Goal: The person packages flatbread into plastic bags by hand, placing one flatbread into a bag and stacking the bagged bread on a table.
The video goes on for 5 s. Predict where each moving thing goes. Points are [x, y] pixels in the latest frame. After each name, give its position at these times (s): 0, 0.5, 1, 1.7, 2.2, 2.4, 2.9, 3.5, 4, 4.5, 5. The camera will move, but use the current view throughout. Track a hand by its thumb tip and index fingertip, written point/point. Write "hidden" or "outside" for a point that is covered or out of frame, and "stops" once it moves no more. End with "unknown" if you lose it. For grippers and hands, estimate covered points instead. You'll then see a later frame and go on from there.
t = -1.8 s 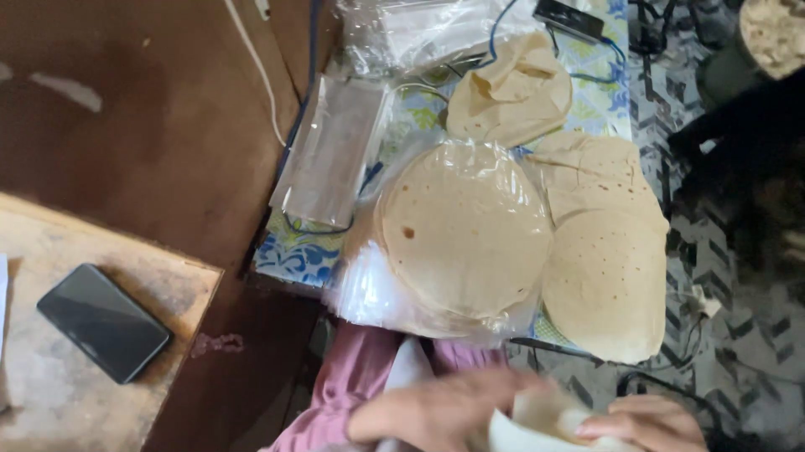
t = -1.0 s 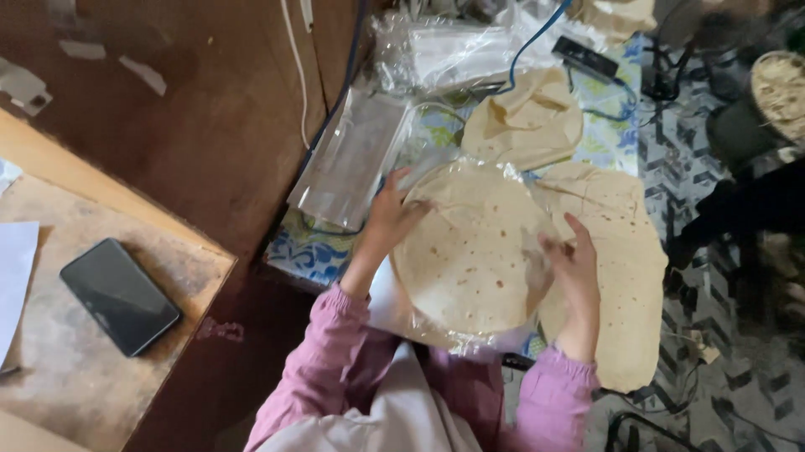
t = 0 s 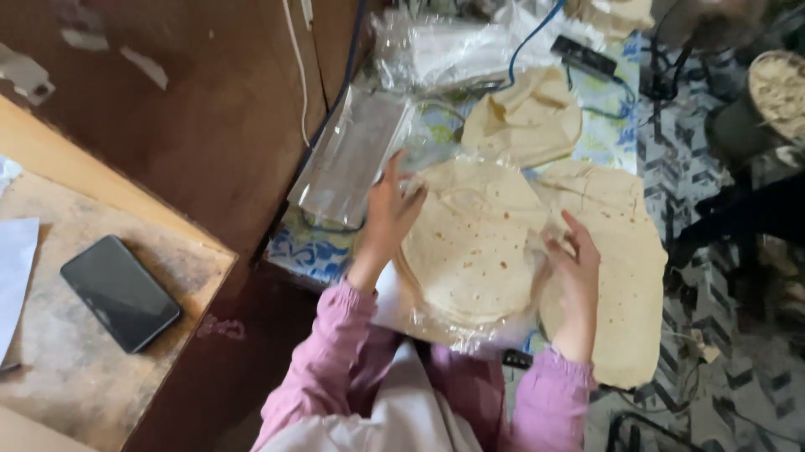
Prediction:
round flatbread: [473, 241] [475, 230] [466, 227] [478, 223] stops
clear plastic sheet: hidden hidden [346, 154] [346, 152] [368, 135] [357, 133] [357, 151] [379, 160] [362, 184] [441, 265] [416, 205]
left hand: [423, 187]/[401, 146] [381, 193]/[376, 172] [345, 200]/[344, 186] [363, 194]/[349, 199] [344, 188]/[341, 171] [363, 190]/[360, 160] [366, 194]/[343, 173] [348, 178]/[333, 167] [342, 185]/[336, 178] [333, 200]/[304, 173] [356, 183]/[357, 163]
right hand: [550, 240]/[567, 212] [545, 256]/[574, 215] [453, 253]/[473, 210] [353, 273]/[353, 233] [354, 183]/[363, 175] [365, 169]/[359, 173] [353, 201]/[355, 195] [370, 231]/[372, 230] [364, 266]/[367, 265] [788, 384]/[693, 422] [491, 224]/[436, 211]

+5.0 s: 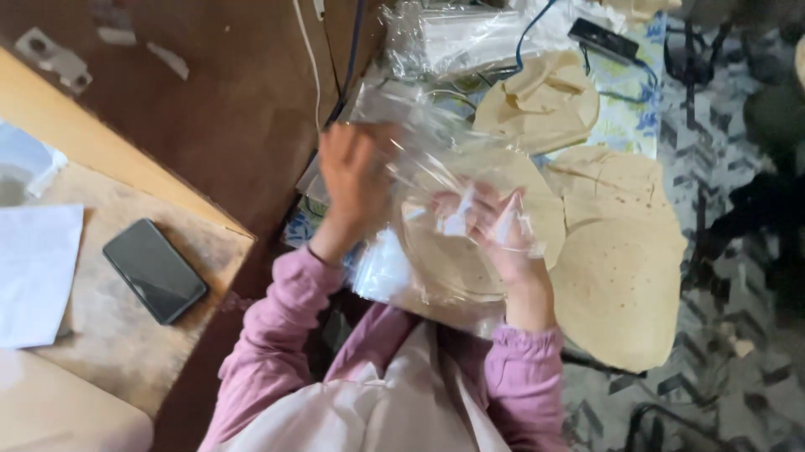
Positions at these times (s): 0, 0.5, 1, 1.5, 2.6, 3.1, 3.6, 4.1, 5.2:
clear plastic sheet: [440, 176] [526, 171] [462, 239] [490, 188] [472, 197] [482, 214] stops
round flatbread: [613, 293] [613, 293] [613, 293] [613, 293] [613, 293] [601, 277] [597, 279] [612, 279] [578, 386]
left hand: [382, 154]/[384, 134] [345, 123]/[383, 99] [443, 209]/[448, 106] [426, 149]/[425, 102] [402, 166]/[391, 139] [346, 149]/[338, 141] [347, 112]/[354, 119] [473, 206]/[479, 163] [510, 357]/[536, 265]
right hand: [514, 193]/[459, 183] [600, 183]/[613, 136] [488, 265]/[457, 241] [593, 221]/[627, 173] [556, 191]/[577, 171] [662, 288]/[661, 290] [661, 296]/[664, 300] [675, 301]/[696, 297] [656, 382]/[650, 371]

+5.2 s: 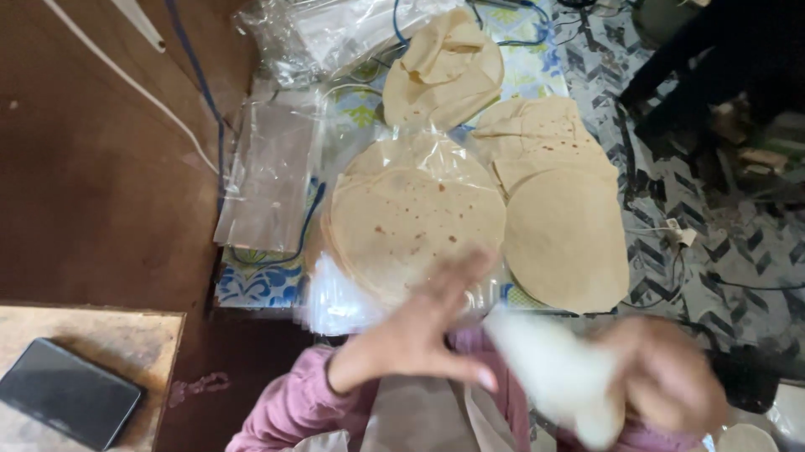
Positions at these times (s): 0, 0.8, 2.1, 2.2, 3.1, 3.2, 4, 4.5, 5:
round flatbread: [560, 374] [414, 225] [406, 220] stops
clear plastic sheet: hidden hidden [350, 250] [367, 328] [421, 198] [414, 199] [413, 225] [405, 222] [405, 222]
left hand: [486, 368]/[482, 261] [351, 204]/[344, 203] [340, 331]/[368, 307] [385, 411]/[417, 381] [346, 126]/[267, 75] [352, 115]/[273, 66] [335, 178]/[292, 138] [322, 174]/[309, 149] [347, 244]/[330, 184]
right hand: [633, 339]/[624, 330] [483, 189]/[491, 188] [380, 310]/[406, 218] [406, 367]/[403, 267] [541, 192]/[447, 183] [504, 187]/[470, 168] [485, 194]/[502, 160] [492, 181]/[492, 163] [445, 232]/[459, 181]

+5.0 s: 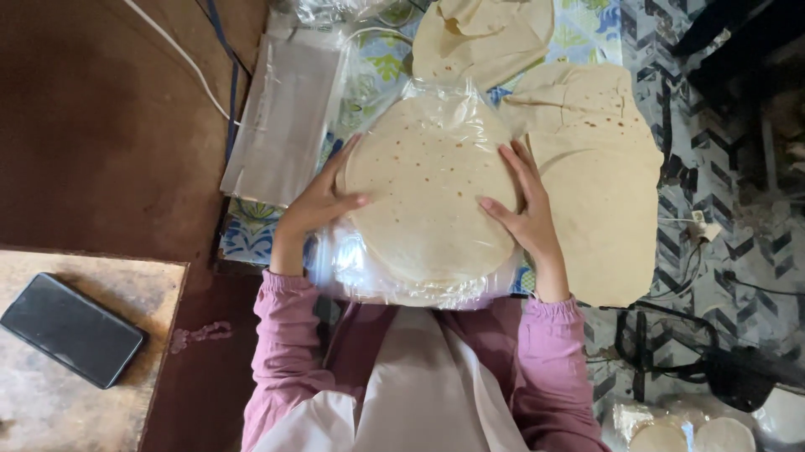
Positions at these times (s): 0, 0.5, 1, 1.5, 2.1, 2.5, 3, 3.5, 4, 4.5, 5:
round flatbread: [596, 225] [596, 225] [596, 225] [596, 225] [596, 225] [596, 225] [597, 214] [589, 225] [613, 214] [591, 392] [473, 239]
left hand: [371, 201]/[358, 133] [386, 195]/[366, 141] [401, 239]/[370, 165] [381, 225]/[363, 170] [393, 138]/[390, 118] [347, 150]/[357, 128] [328, 179]/[327, 164] [319, 182]/[322, 173] [315, 183]/[320, 175] [509, 407]/[517, 313] [383, 203]/[379, 179]
right hand: [479, 202]/[502, 147] [489, 187]/[504, 139] [488, 200]/[506, 154] [487, 196]/[504, 150] [480, 156]/[481, 123] [520, 171]/[505, 136] [596, 198]/[599, 178] [653, 217]/[651, 217] [614, 248]/[622, 227] [638, 356]/[637, 358] [541, 177]/[542, 163]

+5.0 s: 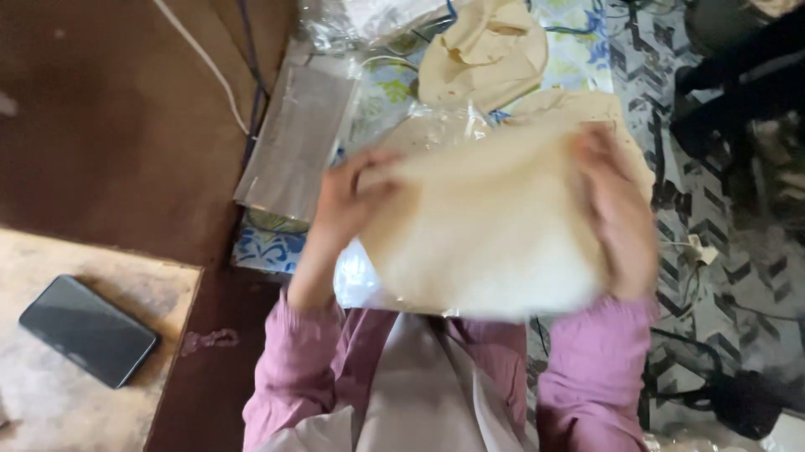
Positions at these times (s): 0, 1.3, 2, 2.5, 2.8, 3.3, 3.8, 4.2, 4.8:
round flatbread: [484, 226] [456, 187] stops
clear plastic sheet: hidden [305, 118] [315, 125] [317, 130] [315, 120] [314, 140] [306, 135] [275, 129] [442, 169]
left hand: [397, 201]/[393, 178] [299, 172]/[286, 153] [285, 170]/[273, 136] [295, 163]/[288, 164] [300, 160]/[291, 140] [326, 173]/[308, 181] [326, 178]/[304, 167] [309, 179]/[285, 169] [276, 159]/[375, 164]
right hand: [545, 180]/[546, 169] [531, 206]/[541, 177] [519, 206]/[526, 178] [513, 209]/[520, 176] [438, 202]/[434, 173] [349, 159]/[347, 155] [327, 154]/[327, 152] [323, 101]/[317, 101] [556, 114]/[552, 136]

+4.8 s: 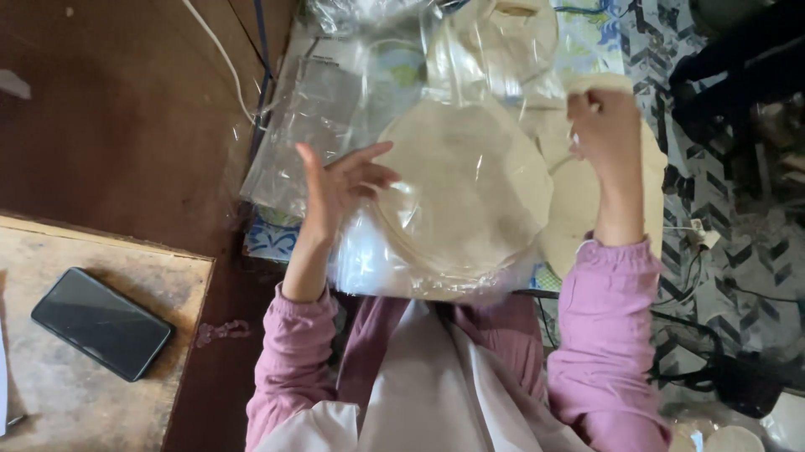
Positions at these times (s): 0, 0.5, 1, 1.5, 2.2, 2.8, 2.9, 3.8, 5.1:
clear plastic sheet: [459, 157] [466, 180] [463, 179] [465, 176] [465, 176] [465, 176] [465, 176] [465, 176] hidden
round flatbread: [581, 216] [581, 216] [581, 216] [622, 214] [628, 209] [622, 207] [624, 209] [584, 365] [461, 164]
left hand: [293, 149]/[390, 152] [388, 169]/[381, 170] [370, 166]/[370, 176] [311, 194]/[335, 205] [316, 210]/[335, 216] [328, 215]/[342, 221] [334, 216]/[347, 222] [494, 339]/[504, 321] [347, 174]/[334, 149]
right hand: [575, 98]/[570, 121] [555, 145]/[563, 140] [556, 145]/[564, 142] [667, 220]/[661, 222] [665, 216]/[676, 218] [660, 222]/[669, 214] [652, 228]/[651, 216] unknown

